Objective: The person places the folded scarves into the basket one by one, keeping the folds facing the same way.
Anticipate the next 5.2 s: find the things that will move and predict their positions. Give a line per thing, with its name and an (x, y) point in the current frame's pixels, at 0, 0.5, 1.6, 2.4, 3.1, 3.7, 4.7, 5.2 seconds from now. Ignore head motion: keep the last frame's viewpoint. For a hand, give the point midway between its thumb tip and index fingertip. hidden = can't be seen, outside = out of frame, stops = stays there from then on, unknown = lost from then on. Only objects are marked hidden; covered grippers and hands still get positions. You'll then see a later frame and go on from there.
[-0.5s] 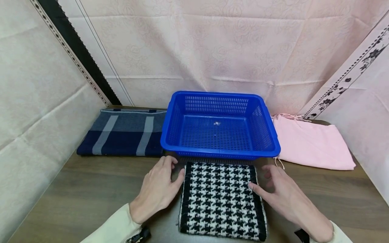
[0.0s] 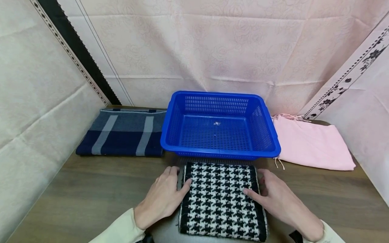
left hand: (183, 174) (185, 176) (190, 185) (192, 186) (194, 185) (192, 180) (194, 181) (191, 178)
right hand: (248, 179) (246, 181) (245, 188) (242, 192) (242, 190) (243, 189) stops

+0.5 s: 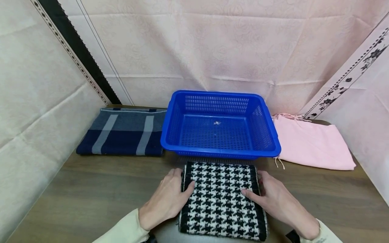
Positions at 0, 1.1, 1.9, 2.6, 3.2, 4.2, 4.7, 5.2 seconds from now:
left hand: (186, 175) (190, 185) (192, 186) (194, 184) (192, 179) (194, 181) (191, 178) (197, 180)
right hand: (246, 181) (245, 188) (242, 191) (242, 189) (243, 189) (245, 188) (246, 188) (248, 188)

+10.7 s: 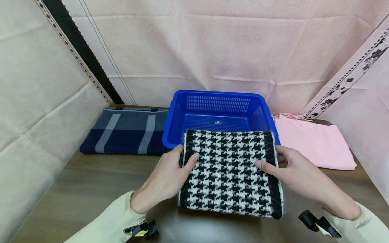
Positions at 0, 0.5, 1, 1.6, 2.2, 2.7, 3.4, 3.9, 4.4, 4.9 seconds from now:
black and white houndstooth scarf: (230, 171) (230, 171) (229, 170) (230, 169) (230, 164) (229, 162) (229, 159) stops
left hand: (192, 158) (193, 156) (192, 150) (191, 150) (192, 151) (193, 147) stops
right hand: (255, 155) (255, 154) (255, 154) (255, 154) (253, 151) (253, 148) (253, 145) stops

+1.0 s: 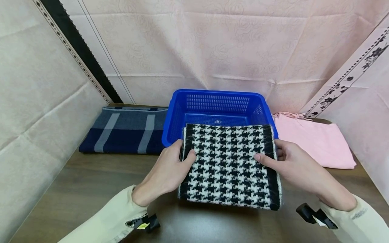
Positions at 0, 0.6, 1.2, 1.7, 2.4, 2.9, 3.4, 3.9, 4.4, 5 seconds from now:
black and white houndstooth scarf: (229, 165) (229, 164) (229, 159) (229, 157) (229, 153) (229, 153) (228, 152) stops
right hand: (255, 149) (254, 148) (253, 145) (253, 143) (252, 139) (252, 139) (252, 138) stops

